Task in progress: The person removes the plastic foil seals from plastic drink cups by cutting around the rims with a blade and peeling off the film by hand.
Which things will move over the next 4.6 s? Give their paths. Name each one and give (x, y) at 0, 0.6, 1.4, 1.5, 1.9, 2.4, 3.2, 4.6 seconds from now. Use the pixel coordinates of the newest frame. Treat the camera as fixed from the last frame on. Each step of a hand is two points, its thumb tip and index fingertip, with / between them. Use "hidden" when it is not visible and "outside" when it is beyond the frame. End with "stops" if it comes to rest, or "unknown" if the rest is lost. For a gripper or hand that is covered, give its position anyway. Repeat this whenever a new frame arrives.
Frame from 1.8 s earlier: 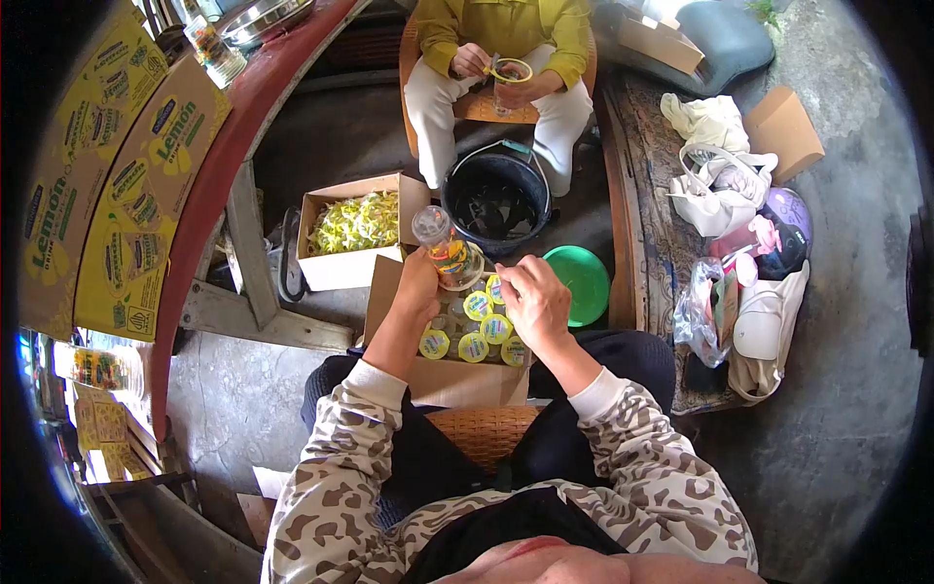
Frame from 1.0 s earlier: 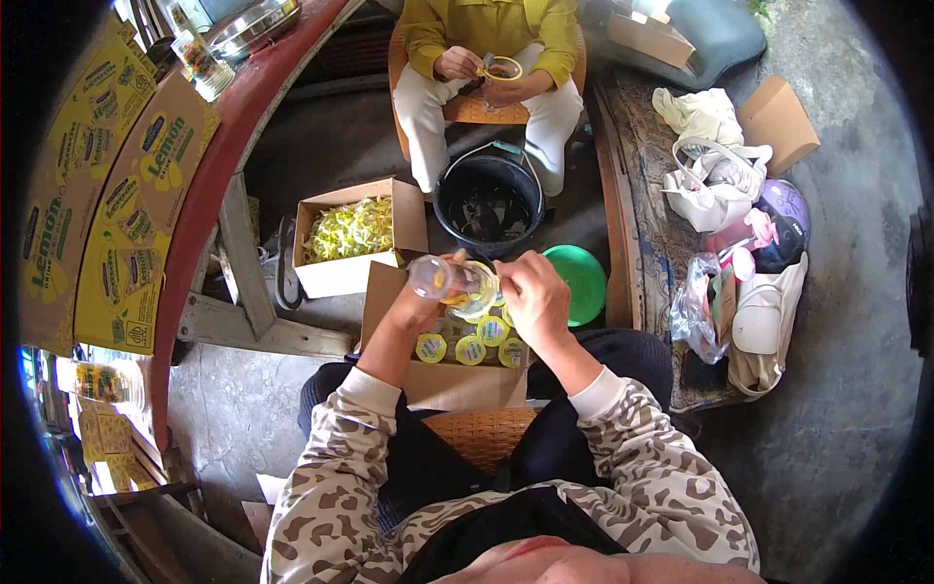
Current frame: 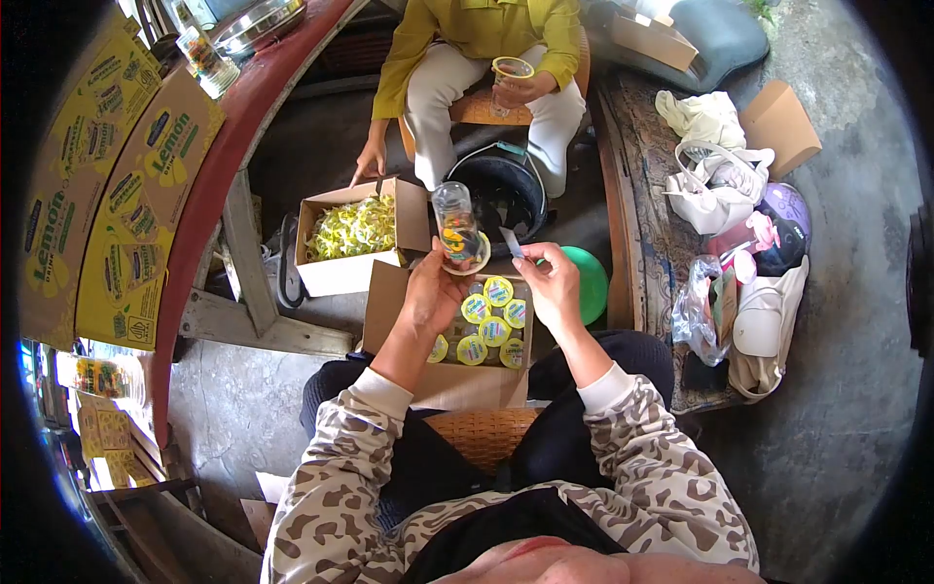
clear printed plastic cup with yellow rim: (458, 231) (452, 238) (437, 236) (436, 235) (445, 239) (463, 250) (466, 248) (470, 265)
small metal blade: (512, 242) (485, 260) (474, 278) (473, 278) (491, 255) (509, 246) stops
left hand: (434, 240)/(459, 242) (433, 247)/(449, 247) (422, 249)/(436, 245) (417, 248)/(433, 244) (421, 248)/(439, 242) (423, 239)/(447, 242) (480, 269)/(441, 220) (482, 283)/(462, 243)
right hand: (515, 261)/(518, 255) (503, 281)/(499, 268) (502, 278)/(499, 273) (500, 280)/(499, 275) (508, 275)/(507, 268) (520, 261)/(522, 254) (506, 271)/(508, 262) (526, 263)/(530, 257)

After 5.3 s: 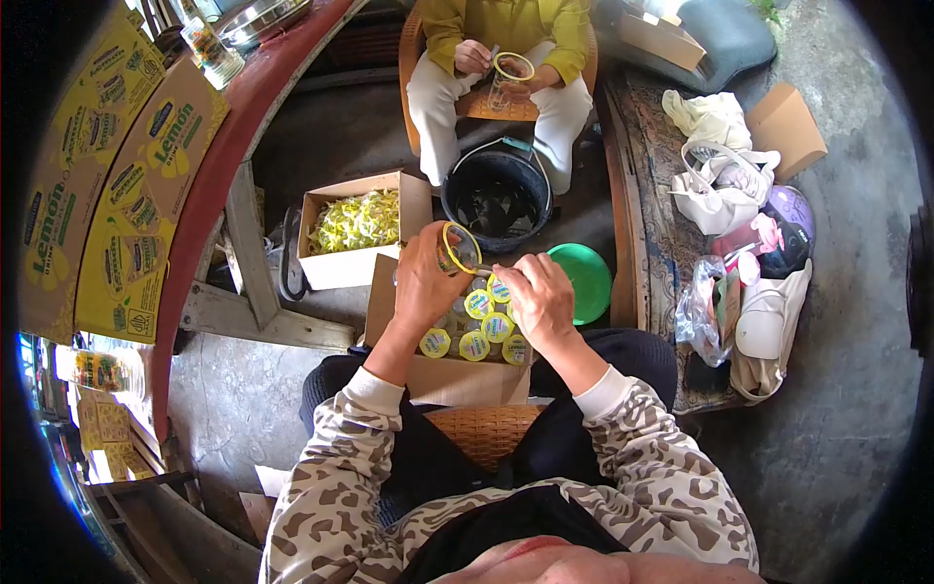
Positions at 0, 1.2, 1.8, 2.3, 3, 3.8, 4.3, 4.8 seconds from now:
clear printed plastic cup with yellow rim: (457, 251) (469, 259) (475, 263) (493, 265) (476, 251) (492, 270) (482, 253) (491, 249)
small metal blade: (485, 272) (517, 235) (515, 241) (518, 235) (505, 254) (508, 240) (515, 248) (527, 229)
left hand: (468, 267)/(451, 227) (481, 287)/(477, 244) (494, 288)/(477, 240) (494, 274)/(483, 233) (479, 269)/(476, 260) (496, 284)/(498, 276) (484, 273)/(488, 261) (483, 280)/(495, 267)
right hand: (508, 285)/(498, 272) (529, 253)/(537, 248) (529, 257)/(534, 252) (529, 256)/(533, 250) (517, 265)/(518, 260) (516, 261)/(517, 253) (520, 258)/(521, 255) (539, 246)/(542, 241)

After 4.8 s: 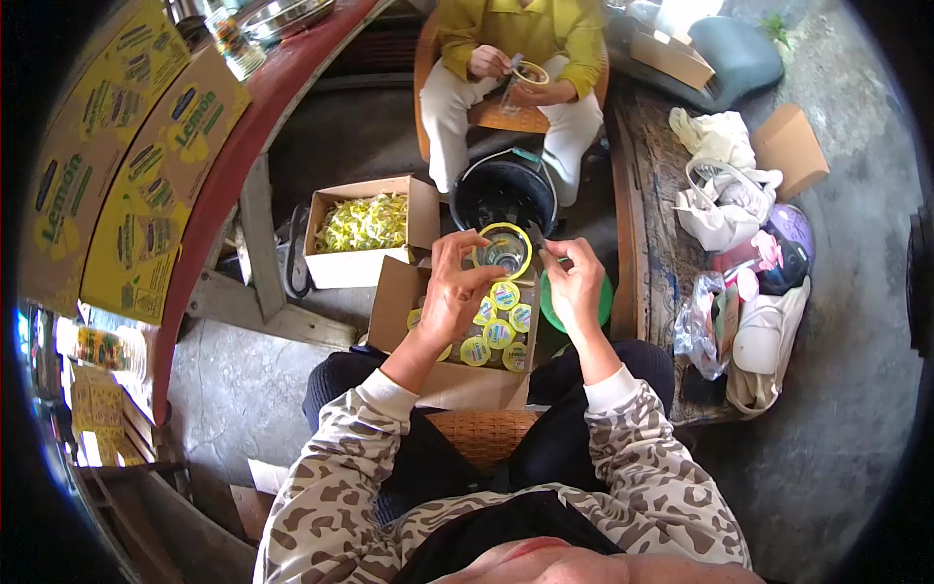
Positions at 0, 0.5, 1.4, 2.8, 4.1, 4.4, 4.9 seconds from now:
clear printed plastic cup with yellow rim: (502, 253) (426, 230) (44, 318) (84, 342) stops
small metal blade: (536, 237) (551, 238) (557, 229) (556, 234) (553, 228) stops
left hand: (491, 283)/(504, 271) (365, 236)/(368, 223) (60, 353)/(69, 345) (128, 325)/(106, 330) (490, 333)/(477, 296) (477, 341)/(480, 299) (481, 328)/(483, 292)
right hand: (546, 253)/(549, 249) (557, 252)/(561, 245) (566, 249)/(570, 242) (565, 252)/(570, 245) (562, 245)/(566, 237) stops

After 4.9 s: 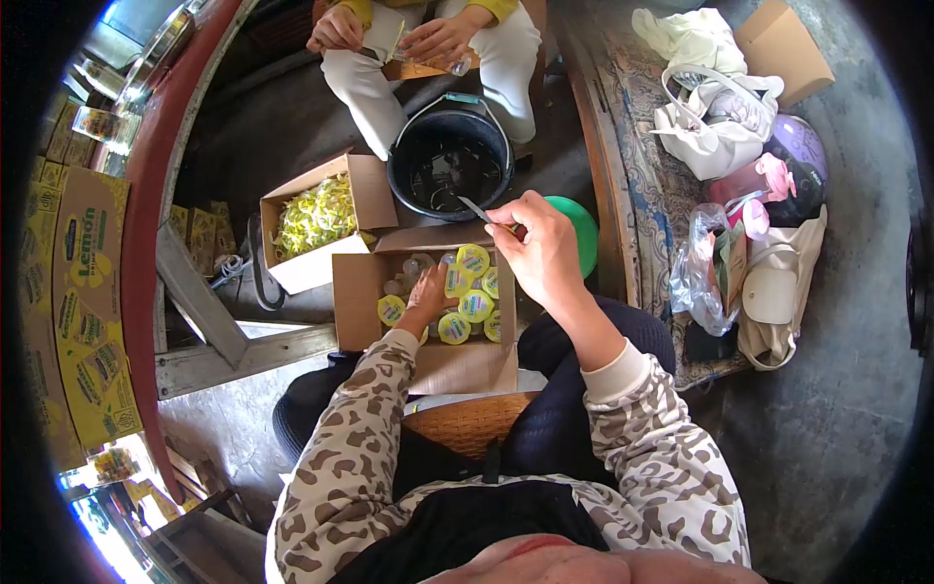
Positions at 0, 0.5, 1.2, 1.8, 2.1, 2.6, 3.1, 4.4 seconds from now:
small metal blade: (476, 210) (467, 222) (418, 277) (418, 280) (417, 281) (422, 277) (436, 268) (428, 279)
plastic cup with yellow lemon foil seal: (454, 280) (413, 253) (415, 279) (425, 283) (427, 284) (428, 283) (419, 277) (437, 280)
left hand: (454, 304)/(448, 264) (422, 278)/(394, 233) (447, 303)/(416, 251) (458, 306)/(421, 252) (460, 306)/(422, 254) (461, 304)/(423, 253) (453, 298)/(410, 246) (464, 296)/(422, 251)
right hand: (494, 229)/(497, 221) (490, 239)/(492, 233) (452, 286)/(431, 280) (446, 297)/(423, 290) (447, 297)/(421, 289) (443, 295)/(434, 284) (465, 279)/(452, 265) (449, 294)/(440, 283)

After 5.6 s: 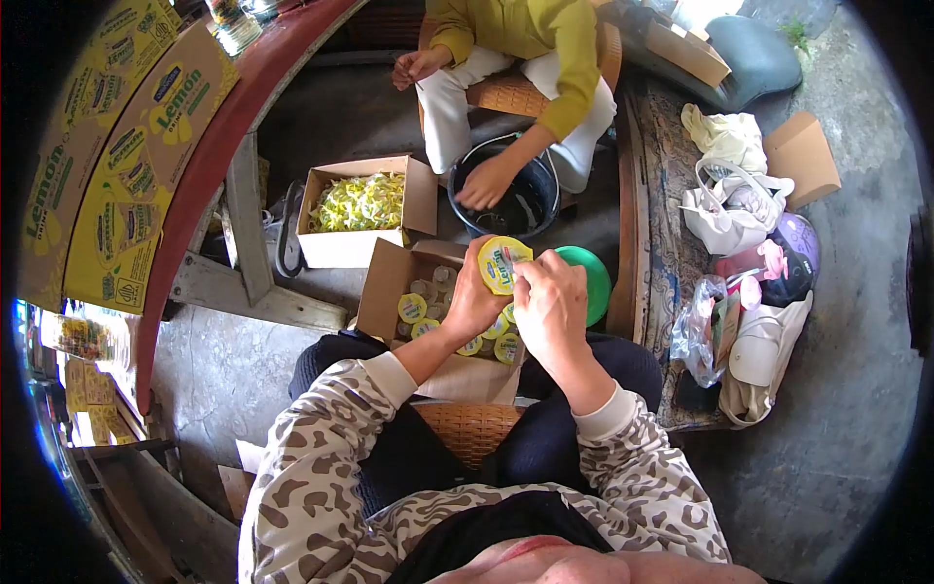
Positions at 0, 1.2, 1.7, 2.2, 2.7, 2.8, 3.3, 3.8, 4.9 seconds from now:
small metal blade: (508, 257) (516, 271) (546, 242) (580, 229) (594, 229) (592, 231) (587, 233) (585, 234) (548, 230)
plastic cup with yellow lemon foil seal: (504, 266) (504, 261) (484, 247) (482, 210) (484, 216) (486, 216) (484, 217) (486, 215) (463, 211)
left hand: (523, 285)/(495, 237) (522, 281)/(495, 233) (510, 268)/(481, 224) (501, 227)/(485, 204) (486, 232)/(477, 196) (489, 230)/(478, 197) (476, 227)/(482, 198) (476, 235)/(479, 204) (486, 250)/(468, 204)
right hand: (521, 278)/(518, 271) (524, 291)/(524, 284) (562, 257)/(563, 250) (592, 249)/(595, 241) (604, 246)/(606, 238) (602, 247)/(604, 240) (596, 251)/(599, 246) (596, 251)/(598, 246) (562, 245)/(565, 240)

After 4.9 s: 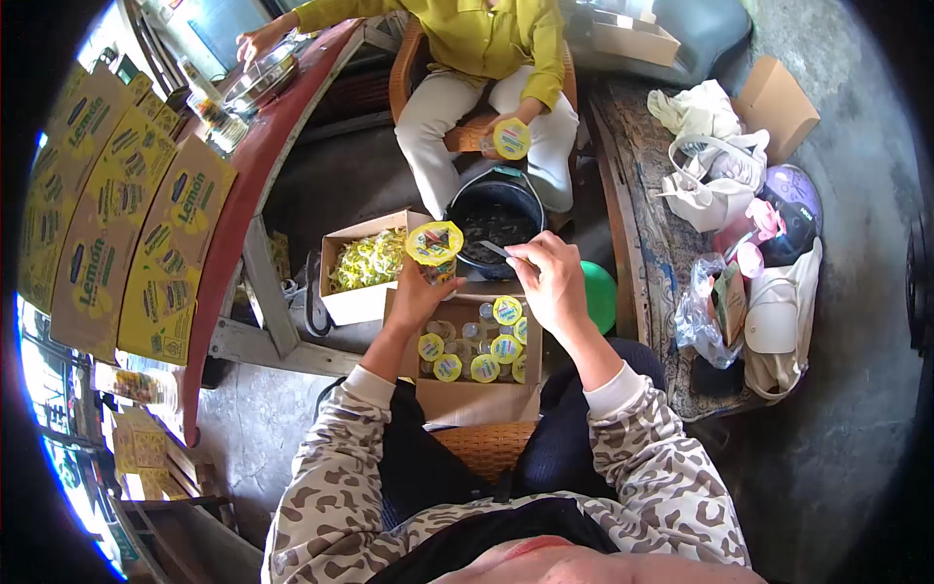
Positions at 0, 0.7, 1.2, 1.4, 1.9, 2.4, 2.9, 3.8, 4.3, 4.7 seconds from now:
small metal blade: (496, 250) (490, 244) (434, 237) (439, 251) (441, 264) (434, 274) (449, 269) stops
plastic cup with yellow lemon foil seal: (435, 250) (442, 239) (425, 252) (421, 256) (424, 265) (421, 274) (431, 274) stops
left hand: (461, 279)/(439, 243) (459, 259)/(444, 223) (441, 274)/(423, 238) (431, 281)/(419, 244) (441, 288)/(429, 256) (434, 303)/(438, 277) (442, 299)/(435, 267) (444, 300)/(438, 270) stops
right hand: (514, 260)/(513, 254) (504, 253)/(502, 245) (456, 240)/(444, 234) (471, 255)/(452, 248) (471, 268)/(452, 259) (467, 276)/(447, 270) (470, 273)/(465, 268) (472, 279)/(466, 274) stops

